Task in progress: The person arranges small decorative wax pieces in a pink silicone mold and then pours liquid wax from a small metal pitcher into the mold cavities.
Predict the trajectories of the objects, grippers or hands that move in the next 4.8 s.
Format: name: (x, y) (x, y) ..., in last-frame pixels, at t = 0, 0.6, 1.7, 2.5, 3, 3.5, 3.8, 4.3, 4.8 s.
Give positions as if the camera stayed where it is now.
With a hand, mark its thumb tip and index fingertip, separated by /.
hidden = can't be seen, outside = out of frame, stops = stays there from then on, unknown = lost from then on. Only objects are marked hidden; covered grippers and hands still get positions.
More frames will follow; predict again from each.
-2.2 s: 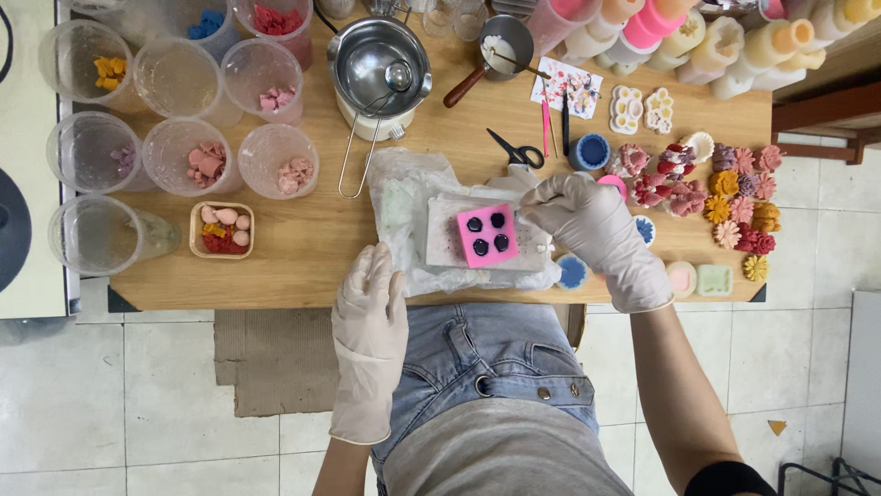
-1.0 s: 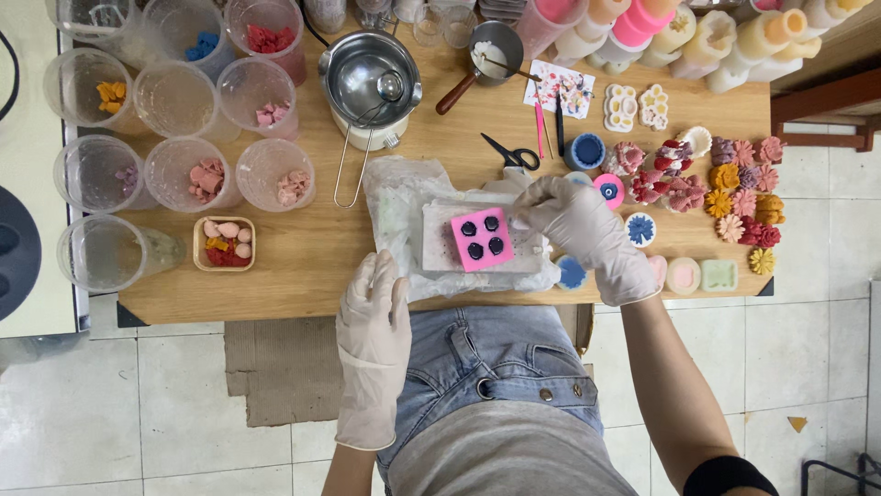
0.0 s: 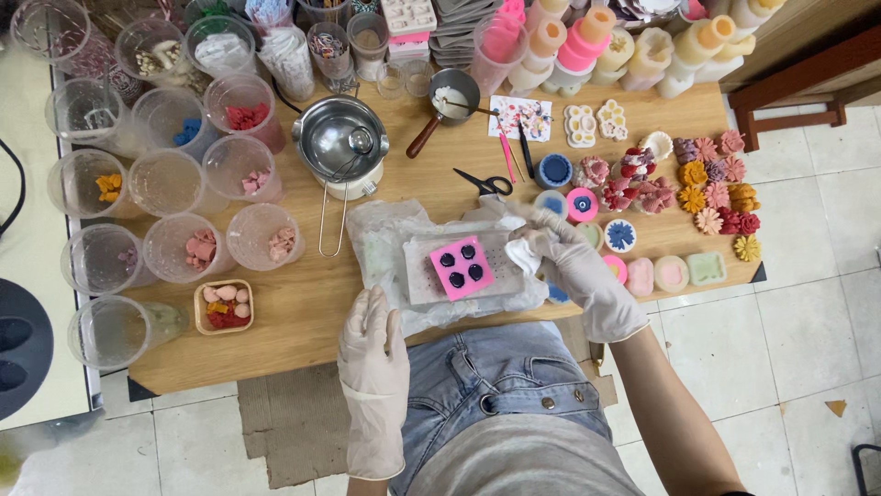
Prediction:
small crumpled white tissue: (523, 251) (503, 256) (502, 260) (502, 261) (503, 256) (506, 248) (503, 248) (492, 229) (493, 241)
left hand: (396, 316)/(378, 291) (389, 321)/(370, 294) (384, 321)/(368, 295) (381, 322)/(365, 300) (380, 323)/(363, 301) stops
right hand: (533, 237)/(527, 198) (490, 256)/(500, 250) (495, 258)/(489, 249) (489, 254)/(513, 235) (495, 248)/(518, 225) (497, 237)/(523, 217) (491, 240)/(520, 227) (485, 221)/(509, 204) (484, 236)/(501, 212)

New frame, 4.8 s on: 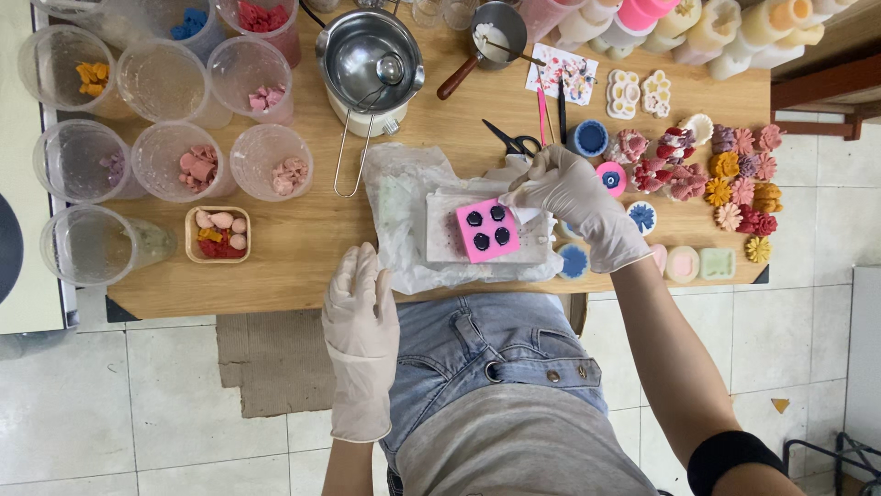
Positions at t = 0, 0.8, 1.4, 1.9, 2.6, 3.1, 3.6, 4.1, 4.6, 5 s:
small crumpled white tissue: (520, 205) (542, 201) (543, 233) (539, 220) (618, 165) (618, 192) (632, 186) (593, 182) (546, 223) (545, 224)
left hand: (385, 277)/(368, 250) (389, 277)/(376, 251) (399, 271)/(384, 240) (465, 282)/(444, 240) (641, 286)/(612, 286) (655, 337)/(662, 326) (671, 359)/(640, 346) (652, 367)/(651, 352) (552, 347)/(555, 340) (501, 317)/(488, 307)
right hand: (512, 199)/(534, 175) (540, 192)/(540, 190) (538, 237)/(536, 205) (526, 230)/(523, 215) (621, 168)/(623, 135) (653, 171)/(617, 157) (653, 173)/(644, 170) (621, 169)/(606, 167) (538, 224)/(534, 217) (540, 231)/(530, 222)

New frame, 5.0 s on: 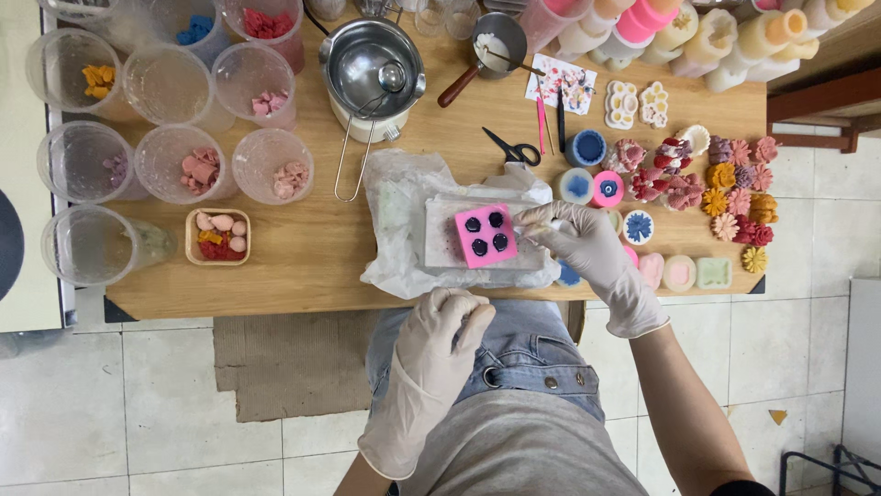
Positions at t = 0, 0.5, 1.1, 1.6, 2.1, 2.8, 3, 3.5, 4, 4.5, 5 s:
small crumpled white tissue: (537, 227) (540, 221) (532, 228) (530, 227) (530, 227) (524, 232) (524, 232) (521, 234) (510, 230) (509, 232) (502, 235)
left hand: (491, 315)/(479, 305) (452, 308)/(443, 295) (448, 306)/(440, 291) (446, 307)/(437, 294) stops
right hand: (532, 233)/(522, 225) (531, 231)/(521, 220) (515, 234)/(532, 210) (507, 231)/(534, 208) (511, 230)/(539, 210) (502, 232)/(531, 215) (500, 237)/(529, 219) (498, 237)/(525, 224) (492, 231)/(515, 217) (491, 232)/(516, 218) (484, 235)/(508, 223)

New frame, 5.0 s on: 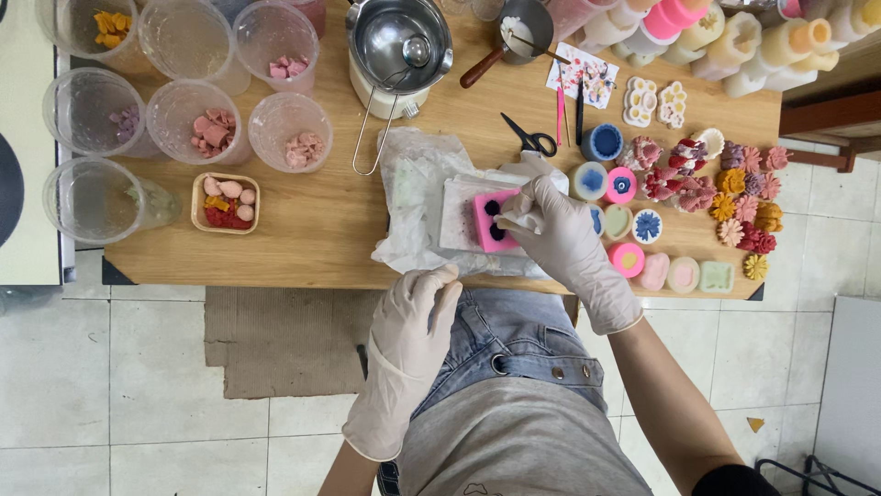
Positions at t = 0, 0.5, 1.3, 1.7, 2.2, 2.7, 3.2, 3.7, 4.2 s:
small crumpled white tissue: (520, 222) (525, 222) (531, 224) (524, 217) (525, 224) (560, 202) (529, 200) (522, 211) (522, 205)
right hand: (501, 221)/(527, 209) (507, 222)/(535, 210) (516, 223)/(540, 210) (509, 218)/(530, 205) (511, 225)/(530, 210) (544, 202)/(574, 192) (514, 202)/(541, 197) (518, 217)/(526, 210) (516, 216)/(527, 205)

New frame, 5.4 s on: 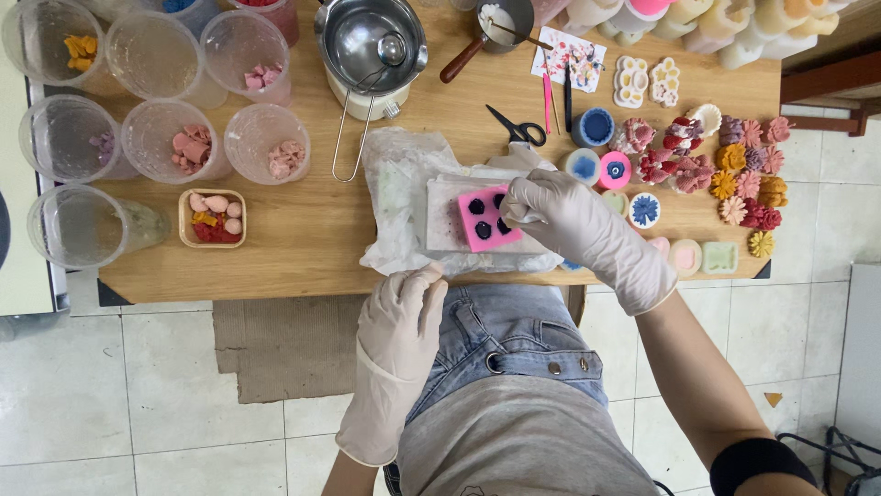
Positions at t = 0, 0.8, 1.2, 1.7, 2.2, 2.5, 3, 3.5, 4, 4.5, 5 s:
pink square silicone mold with four cavities: (489, 218) (489, 218) (489, 218) (489, 218) (489, 218) (489, 218) (484, 218) (476, 215) (477, 214) (499, 209) (570, 196)
small crumpled white tissue: (515, 216) (681, 155) (531, 195) (539, 190) (531, 115) (490, 104) stops
left hand: (441, 291)/(433, 272) (447, 275)/(439, 257) (468, 252)/(462, 234) (464, 247)/(457, 227) (449, 238)/(440, 225) (440, 236)/(430, 218) (425, 241)/(413, 217) (406, 267)/(394, 242) (402, 271)/(391, 246) (422, 267)/(414, 241) (459, 256)/(451, 235)
right hand: (510, 220)/(521, 210) (667, 155)/(694, 133) (530, 199)/(538, 178) (536, 193)/(543, 170) (549, 108)/(540, 87) (522, 122)/(537, 78) (515, 249)/(473, 201) (485, 244)/(459, 227) (489, 240)/(463, 223) (503, 236)/(494, 214) (593, 223)/(568, 195)

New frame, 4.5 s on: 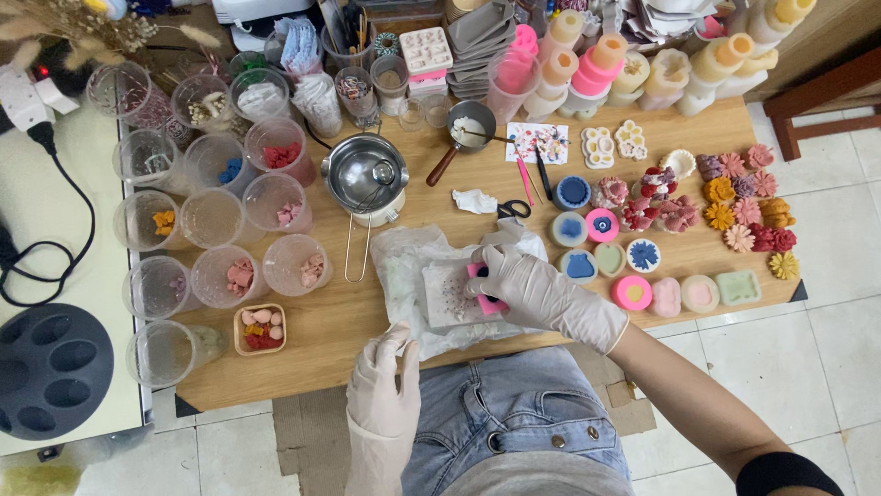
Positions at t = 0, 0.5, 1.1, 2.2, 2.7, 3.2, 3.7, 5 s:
pink square silicone mold with four cavities: (493, 287) (563, 261) (663, 249) (687, 252) (678, 251) (675, 251) (673, 249) (683, 256)
left hand: (411, 351)/(403, 329) (440, 336)/(431, 320) (465, 323)/(460, 305) (487, 307)/(483, 287) (486, 305)/(483, 286) (485, 304)/(481, 286) (487, 305)/(483, 284) (333, 277)/(301, 258)
right hand: (486, 312)/(472, 295) (572, 287)/(544, 265) (663, 273)/(650, 232) (668, 258)/(684, 234) (657, 256)/(678, 234) (651, 253)/(680, 230) (650, 254)/(679, 229) (759, 204)/(736, 186)

